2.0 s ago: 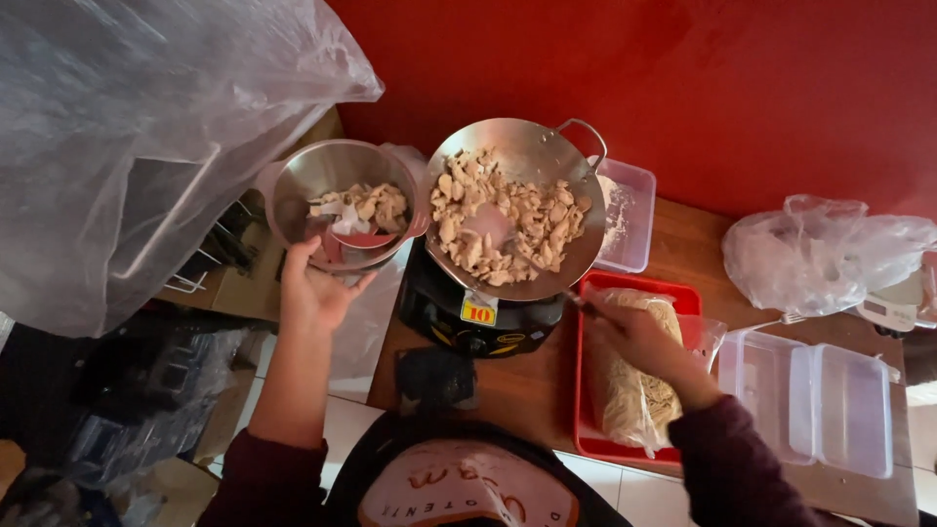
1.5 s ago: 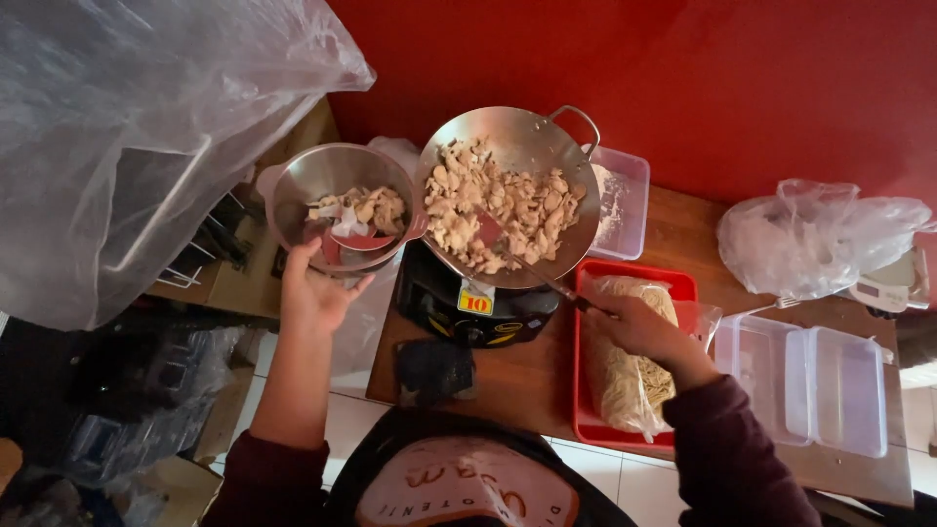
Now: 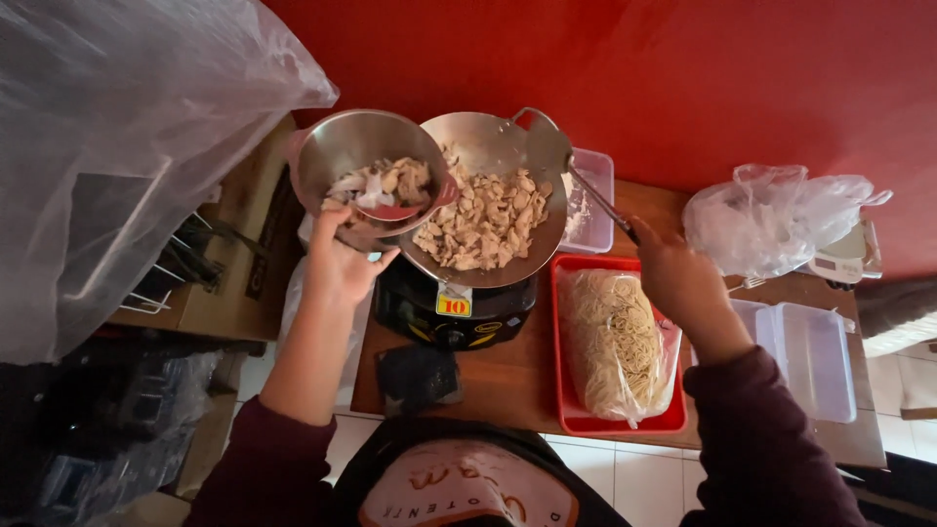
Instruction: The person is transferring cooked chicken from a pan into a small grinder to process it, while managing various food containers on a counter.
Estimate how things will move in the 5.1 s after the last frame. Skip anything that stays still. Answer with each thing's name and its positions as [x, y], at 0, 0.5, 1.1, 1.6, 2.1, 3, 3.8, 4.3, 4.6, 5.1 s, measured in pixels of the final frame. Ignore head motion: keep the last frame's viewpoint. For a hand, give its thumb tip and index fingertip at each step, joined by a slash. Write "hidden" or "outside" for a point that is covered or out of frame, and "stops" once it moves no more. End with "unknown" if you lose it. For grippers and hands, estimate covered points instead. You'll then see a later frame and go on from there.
steel grinder bowl with pink handles: [370, 173] [384, 180] [390, 184] [390, 189] [438, 176] [335, 210] [349, 211] [410, 179] [421, 172] [322, 232]
metal spatula with wooden handle: [603, 202] [616, 252] [578, 257] [588, 254] [631, 172] [561, 261] [522, 262] [602, 172] [586, 160] [589, 153]
left hand: [349, 205]/[354, 203] [364, 212]/[369, 209] [373, 220]/[375, 216] [383, 222]/[372, 215] [432, 205]/[390, 197] [329, 258]/[334, 246] [333, 253]/[347, 242] [393, 216]/[379, 202] [403, 205]/[402, 195] [311, 278]/[316, 255]
right hand: [641, 255]/[629, 222] [655, 277]/[640, 266] [624, 266]/[603, 258] [639, 272]/[637, 283] [700, 212]/[674, 190] [630, 269]/[613, 269] [577, 283]/[558, 274] [658, 227]/[664, 246] [641, 213]/[630, 180] [614, 171]/[601, 159]

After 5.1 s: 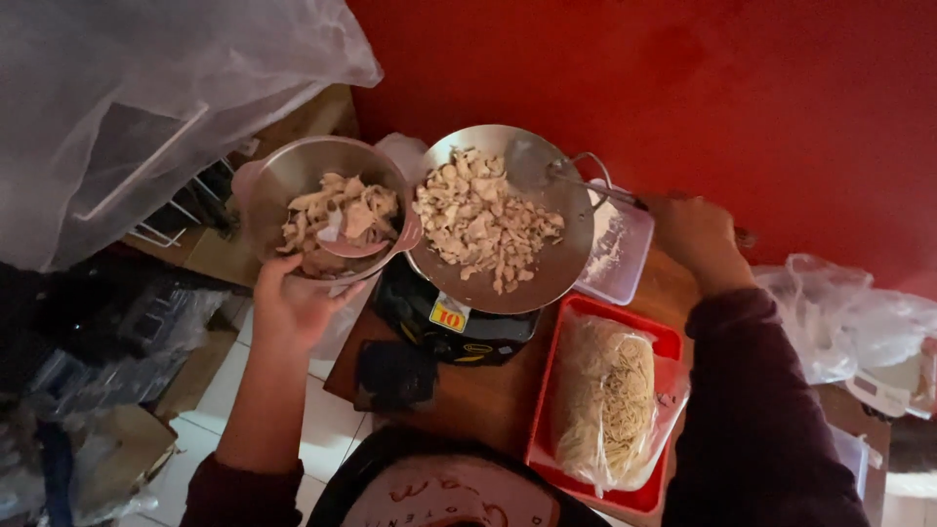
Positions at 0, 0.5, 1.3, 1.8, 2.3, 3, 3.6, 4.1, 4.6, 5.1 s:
steel grinder bowl with pink handles: [325, 209] [330, 217] [332, 210] [337, 218] [356, 222] [364, 214] [368, 212] [346, 223] [344, 245] [355, 224]
metal spatula with wooden handle: [622, 198] [551, 207] [574, 266] [542, 263] [477, 286] [471, 280] [440, 254] [446, 245] [518, 254] [472, 261]
left hand: [298, 253]/[316, 229] [302, 260]/[320, 238] [305, 242]/[321, 228] [303, 223]/[307, 228] [326, 220]/[329, 214] [339, 207]/[328, 193] [332, 208]/[335, 206] [307, 225]/[314, 231] [307, 245]/[313, 249] [318, 227]/[330, 231]
right hand: [643, 224]/[634, 207] [594, 233]/[581, 217] [625, 289]/[608, 274] [578, 309]/[570, 285] [497, 344]/[493, 304] [492, 341]/[492, 310] [472, 312]/[463, 275] [473, 307]/[469, 272] [538, 306]/[534, 272] [506, 345]/[492, 288]

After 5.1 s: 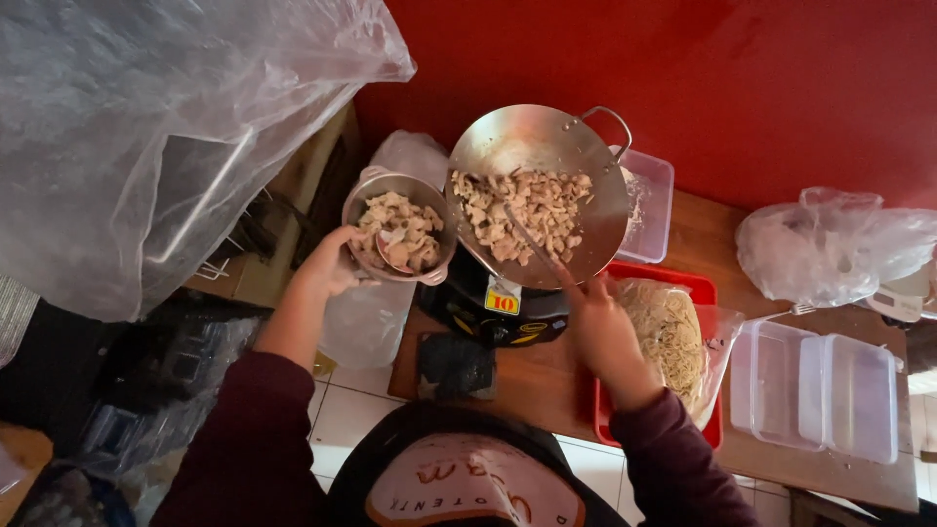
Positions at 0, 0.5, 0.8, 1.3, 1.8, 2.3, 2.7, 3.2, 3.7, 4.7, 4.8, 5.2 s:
steel grinder bowl with pink handles: [400, 227] [400, 227] [400, 227] [398, 237] [403, 233] [400, 229] [402, 226] [347, 250] [376, 252] [410, 323] [416, 327] [426, 308]
metal spatula with wooden handle: [533, 243] [519, 274] [548, 268] [536, 292] [523, 285] [534, 252] [513, 285] [600, 258] [640, 264] [581, 262] [571, 257] [557, 232]
left hand: [367, 235]/[374, 238] [371, 230]/[374, 234] [371, 233]/[374, 236] [365, 241]/[375, 243] [373, 233]/[377, 233] [371, 232]/[374, 231] [371, 231]/[378, 229] [315, 265]/[332, 264] [334, 281]/[347, 265] [387, 363]/[386, 325] [397, 367]/[396, 327] [411, 353]/[408, 310]
right hand: [580, 317]/[559, 266] [564, 347]/[547, 306] [582, 344]/[566, 288] [567, 362]/[555, 316] [558, 357]/[545, 311] [563, 323]/[554, 275] [564, 364]/[540, 311] [622, 328]/[619, 284] [685, 294]/[673, 280] [632, 273]/[615, 270] [617, 274]/[603, 272] [597, 262]/[580, 249]

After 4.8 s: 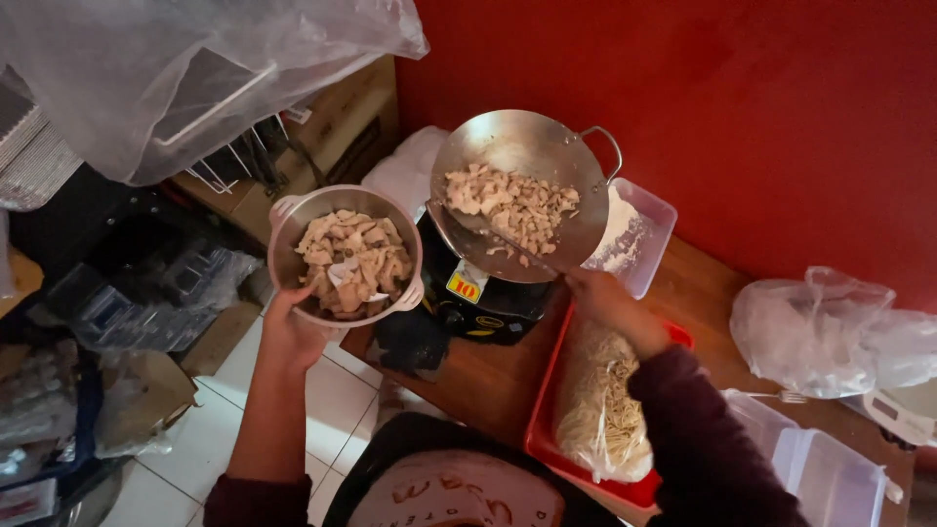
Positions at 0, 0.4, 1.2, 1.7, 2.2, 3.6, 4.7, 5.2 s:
steel grinder bowl with pink handles: [344, 255] [350, 233] [453, 150] [485, 165] [477, 175] [474, 371] hidden hidden
metal spatula with wooden handle: [534, 258] [529, 234] [639, 191] [625, 194] [593, 224] [564, 250] stops
left hand: [310, 277]/[330, 252] [316, 260]/[340, 236] [425, 174]/[407, 162] [463, 177]/[456, 174] [447, 208]/[453, 206] [463, 398]/[444, 371] outside outside
right hand: [565, 278]/[556, 276] [554, 266]/[543, 252] [705, 259]/[685, 208] [694, 265]/[680, 232] [619, 276]/[608, 242] [521, 395]/[534, 369] outside outside

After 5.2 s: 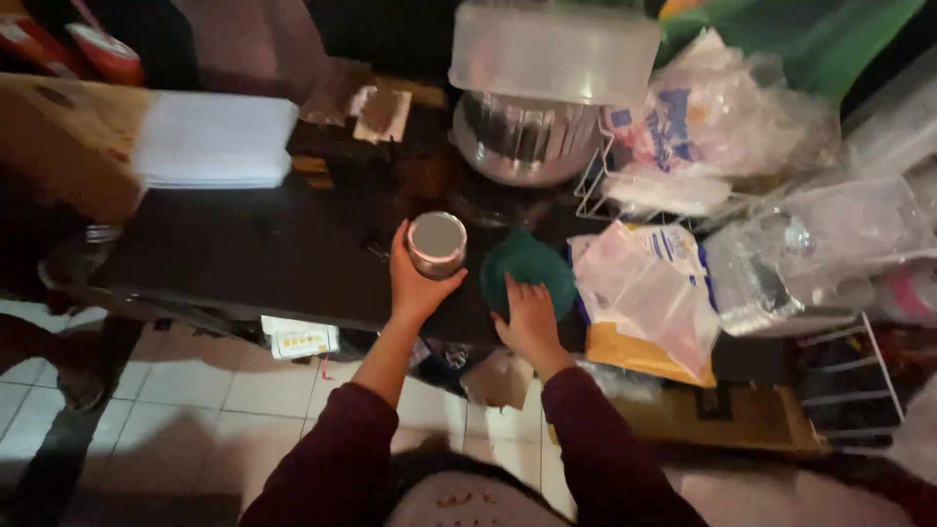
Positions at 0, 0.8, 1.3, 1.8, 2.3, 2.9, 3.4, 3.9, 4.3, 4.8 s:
grey-green grinder motor with cord: [436, 246] [518, 273] outside outside outside outside outside outside outside outside
teal plastic grinder lid: [527, 278] [699, 373] outside outside outside outside stops
left hand: [463, 278]/[405, 224] [539, 320]/[521, 273] outside outside outside outside outside outside outside outside
right hand: [493, 314]/[507, 274] [792, 415]/[761, 385] outside outside outside outside outside outside outside outside

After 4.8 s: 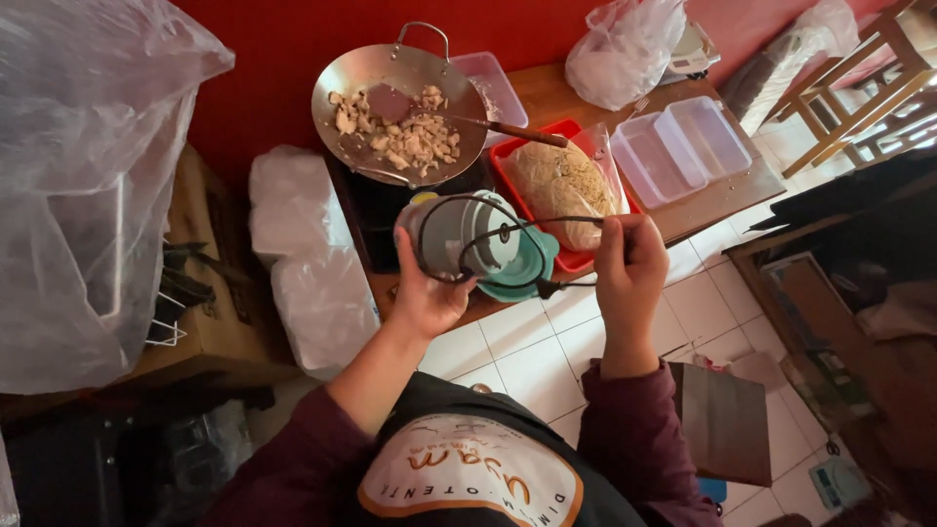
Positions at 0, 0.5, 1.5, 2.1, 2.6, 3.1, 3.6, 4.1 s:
grey-green grinder motor with cord: [460, 236] [473, 250] [476, 208] [535, 164] [572, 172] [531, 204] [548, 232] [533, 237]
left hand: [394, 219]/[458, 237] [486, 267]/[448, 217] [484, 214]/[450, 162] [517, 174]/[485, 157] [545, 186]/[518, 170] [539, 214]/[496, 190] [566, 257]/[533, 203] [555, 257]/[516, 210]
right hand: [615, 220]/[604, 224] [561, 211]/[566, 216] [702, 304]/[704, 297] [747, 264]/[759, 255] [772, 222]/[775, 212] [778, 182]/[759, 164] [676, 209]/[663, 196] [595, 206]/[586, 186]

